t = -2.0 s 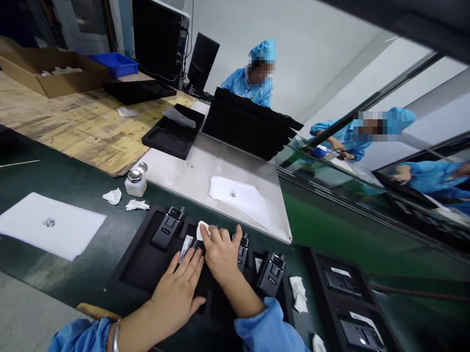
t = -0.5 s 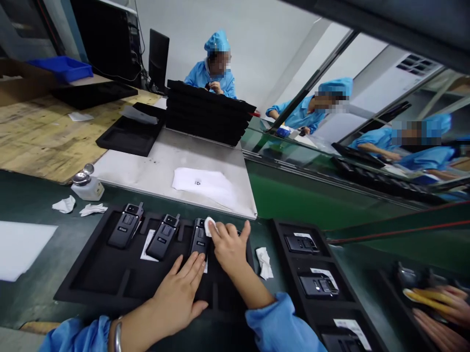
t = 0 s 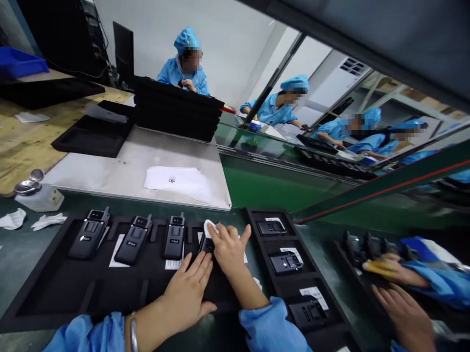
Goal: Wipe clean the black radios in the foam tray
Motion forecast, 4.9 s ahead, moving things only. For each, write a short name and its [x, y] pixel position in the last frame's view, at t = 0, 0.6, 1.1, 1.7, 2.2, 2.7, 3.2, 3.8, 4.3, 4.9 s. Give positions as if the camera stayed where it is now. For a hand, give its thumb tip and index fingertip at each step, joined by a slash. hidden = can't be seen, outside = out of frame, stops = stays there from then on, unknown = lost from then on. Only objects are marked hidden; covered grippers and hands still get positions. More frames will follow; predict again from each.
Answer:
small folded white wipe: [209, 229] [240, 250] [210, 246] [185, 246] [172, 256] [131, 247] [131, 244] [76, 251] [82, 254] [82, 244]
left hand: [219, 305]/[214, 262] [216, 301]/[214, 264] [212, 296]/[213, 270] [186, 303]/[185, 270] [183, 304]/[181, 271] [129, 295]/[134, 271] [128, 298]/[133, 272] [78, 294]/[85, 270] [79, 291]/[84, 267] [80, 290]/[83, 261]
right hand: [217, 237]/[214, 224] [245, 247]/[236, 237] [218, 255]/[208, 247] [196, 252]/[184, 245] [178, 249]/[169, 243] [142, 250]/[130, 242] [133, 255]/[125, 246] [82, 251]/[72, 245] [85, 252]/[76, 245] [89, 251]/[81, 241]

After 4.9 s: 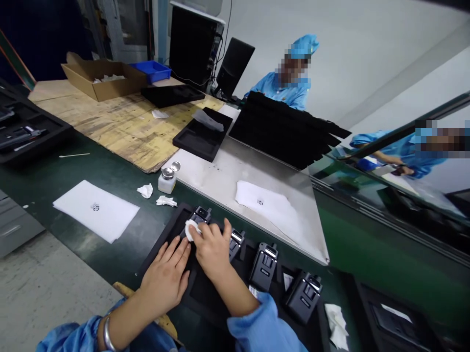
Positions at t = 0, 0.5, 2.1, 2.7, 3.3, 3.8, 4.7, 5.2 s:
small folded white wipe: [191, 230] [193, 232] outside outside stops
crumpled white cloth: [337, 326] [337, 326] [337, 326] [335, 327] [247, 329] [256, 337] [249, 326] [262, 336]
right hand: [195, 239]/[193, 227] [194, 238]/[192, 226] outside/[370, 347] [370, 348]/[340, 319] [267, 344]/[252, 311] [287, 347]/[266, 327] [296, 343]/[275, 322] outside/[284, 324]

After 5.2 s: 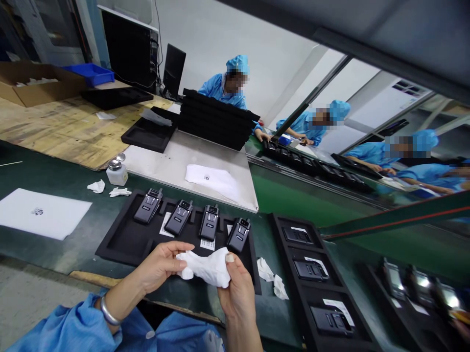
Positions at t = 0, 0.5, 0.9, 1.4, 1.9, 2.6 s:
crumpled white cloth: [206, 267] [196, 271] [196, 270] [202, 263] [191, 262] [195, 272]
left hand: [189, 265]/[190, 248] [190, 269]/[196, 247] [191, 270]/[194, 242] [196, 274]/[204, 263] [187, 239]/[180, 248] [195, 251]/[192, 255]
right hand: [227, 256]/[221, 254] [209, 257]/[206, 259] [205, 259]/[201, 249] [206, 258]/[204, 251] [209, 260]/[206, 260] [199, 259]/[197, 243]

